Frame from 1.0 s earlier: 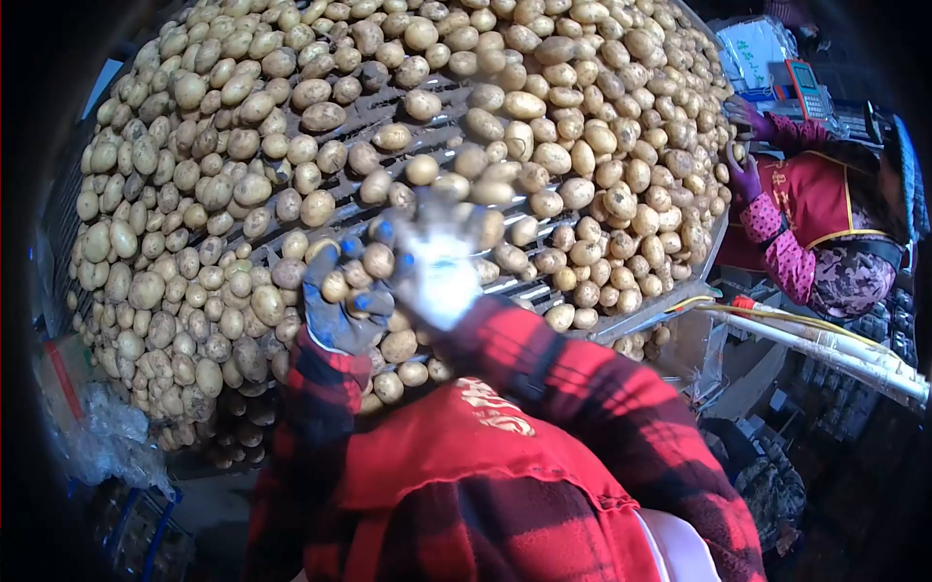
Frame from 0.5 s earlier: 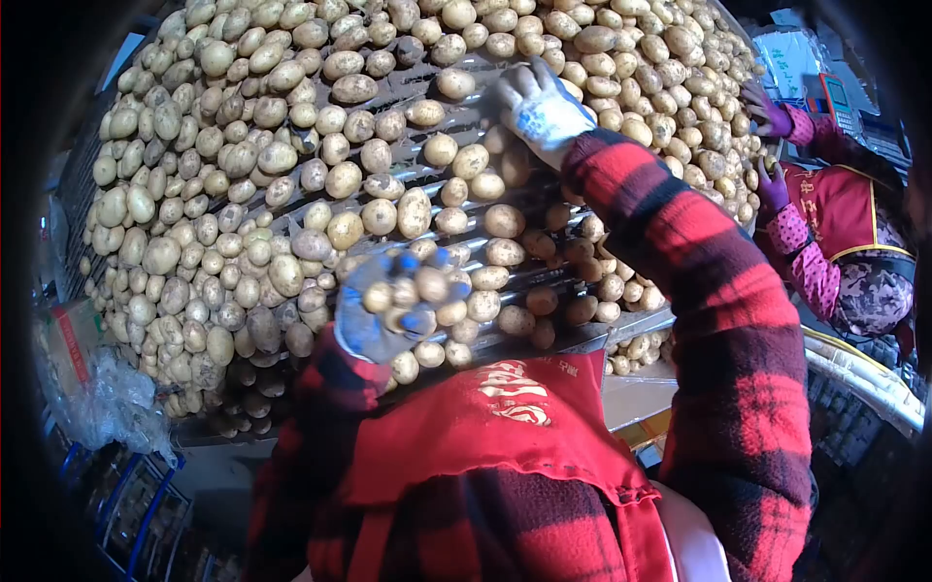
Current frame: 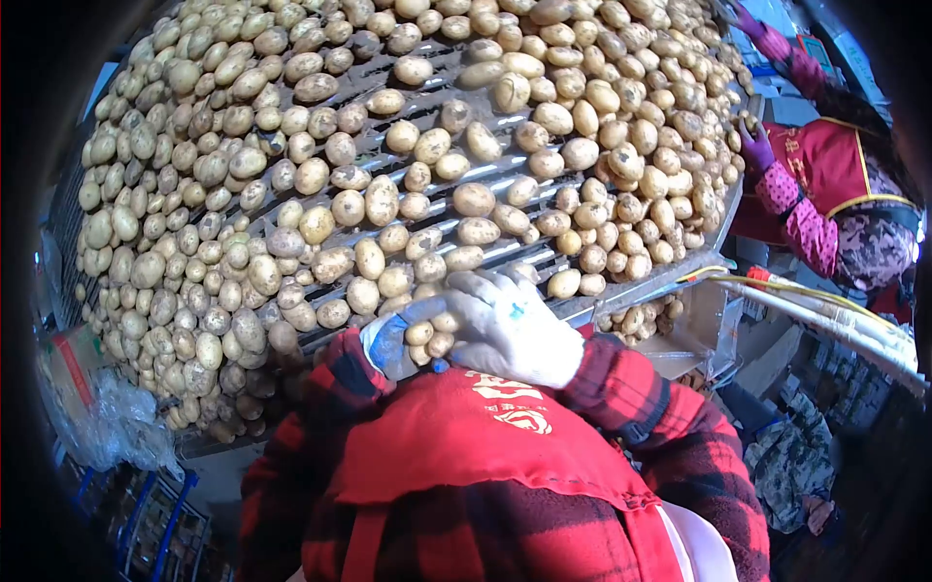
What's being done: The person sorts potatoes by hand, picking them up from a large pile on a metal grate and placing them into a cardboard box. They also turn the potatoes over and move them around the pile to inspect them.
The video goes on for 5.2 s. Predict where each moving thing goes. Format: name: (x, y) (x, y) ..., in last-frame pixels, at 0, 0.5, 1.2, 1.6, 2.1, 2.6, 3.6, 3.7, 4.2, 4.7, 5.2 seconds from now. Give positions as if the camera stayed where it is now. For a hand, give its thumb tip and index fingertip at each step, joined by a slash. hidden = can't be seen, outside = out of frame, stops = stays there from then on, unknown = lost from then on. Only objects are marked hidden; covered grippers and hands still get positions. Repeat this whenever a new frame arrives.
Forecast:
handful of small potatoes: (431, 338) (435, 347) (443, 328) (480, 322) (548, 335) (697, 364) hidden hidden hidden hidden hidden
yellow potato: hidden hidden (573, 296) (635, 315) (695, 334) hidden hidden hidden hidden hidden hidden
left hand: (428, 307)/(452, 314) (437, 315)/(472, 314) (430, 282)/(482, 279) (464, 282)/(510, 273) (539, 291)/(582, 290) (717, 338)/(713, 348) (436, 247)/(430, 212) (325, 236)/(307, 206) (434, 186)/(397, 142) (516, 91)/(489, 60) (444, 60)/(446, 44)
right hand: (463, 344)/(454, 293) (563, 240)/(576, 214) (595, 306)/(594, 287) (574, 249)/(582, 226) (694, 342)/(687, 325) (707, 373)/(717, 374) (640, 369)/(678, 359) (608, 364)/(636, 338) (462, 225)/(432, 203) (506, 154)/(492, 124) (564, 56)/(559, 25)

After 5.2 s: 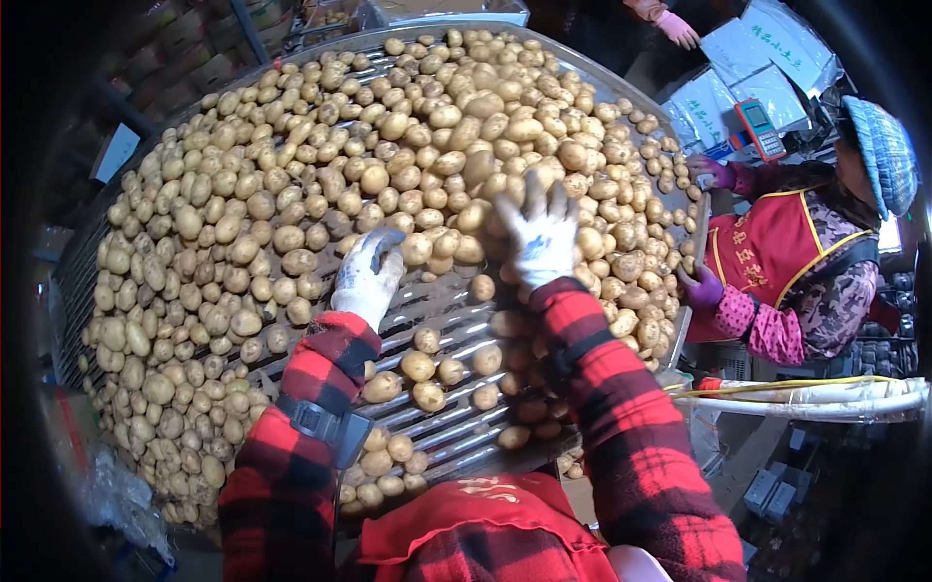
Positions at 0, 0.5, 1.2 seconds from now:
left hand: (401, 252)/(402, 234) (499, 178)/(494, 152) (499, 445)/(499, 433)
right hand: (504, 231)/(497, 202) (564, 315)/(573, 281) (523, 485)/(510, 451)

